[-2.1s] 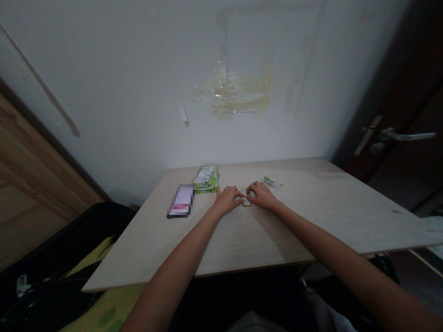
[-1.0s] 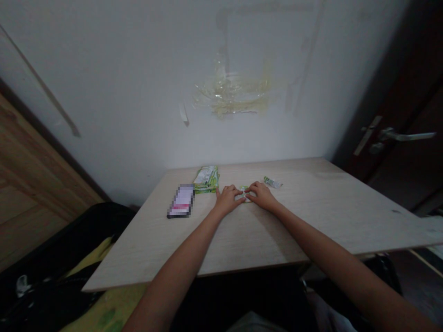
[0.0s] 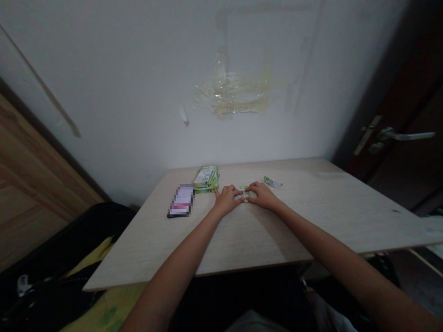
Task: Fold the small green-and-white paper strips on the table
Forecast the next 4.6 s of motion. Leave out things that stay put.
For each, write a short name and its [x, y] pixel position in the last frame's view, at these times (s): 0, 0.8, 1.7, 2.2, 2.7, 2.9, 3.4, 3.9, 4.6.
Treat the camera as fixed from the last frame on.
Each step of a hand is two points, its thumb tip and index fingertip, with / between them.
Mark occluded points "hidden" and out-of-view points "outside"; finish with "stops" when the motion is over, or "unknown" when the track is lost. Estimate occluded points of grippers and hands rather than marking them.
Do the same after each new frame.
right hand: [246, 199]/[246, 192] [247, 201]/[246, 193] [246, 202]/[245, 193] [249, 197]/[246, 197] [249, 195]/[247, 195] [249, 194]/[248, 193] [248, 189]/[247, 188] [249, 190]/[246, 185] [251, 192]/[250, 189]

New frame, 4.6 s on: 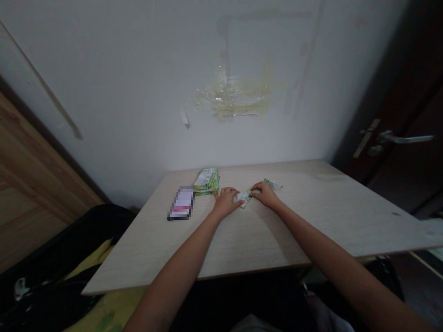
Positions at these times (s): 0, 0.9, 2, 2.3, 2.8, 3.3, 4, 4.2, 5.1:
small green-and-white paper strip: [244, 197] [245, 193] [245, 189] [250, 184] [242, 193] [244, 198] [245, 199] [244, 199] [240, 197]
left hand: [243, 201]/[240, 194] [236, 195]/[234, 196] [233, 192]/[231, 189] [232, 191]/[231, 189] [234, 193]/[234, 193] [239, 198]/[240, 194] [244, 202]/[242, 195] [244, 203]/[243, 196] [240, 197]/[239, 193]
right hand: [251, 194]/[251, 191] [255, 192]/[256, 194] [256, 187]/[256, 188] [257, 185]/[256, 185] [249, 198]/[246, 198] [249, 198]/[245, 195] [250, 197]/[247, 197] [250, 196]/[248, 196] [250, 199]/[246, 200]

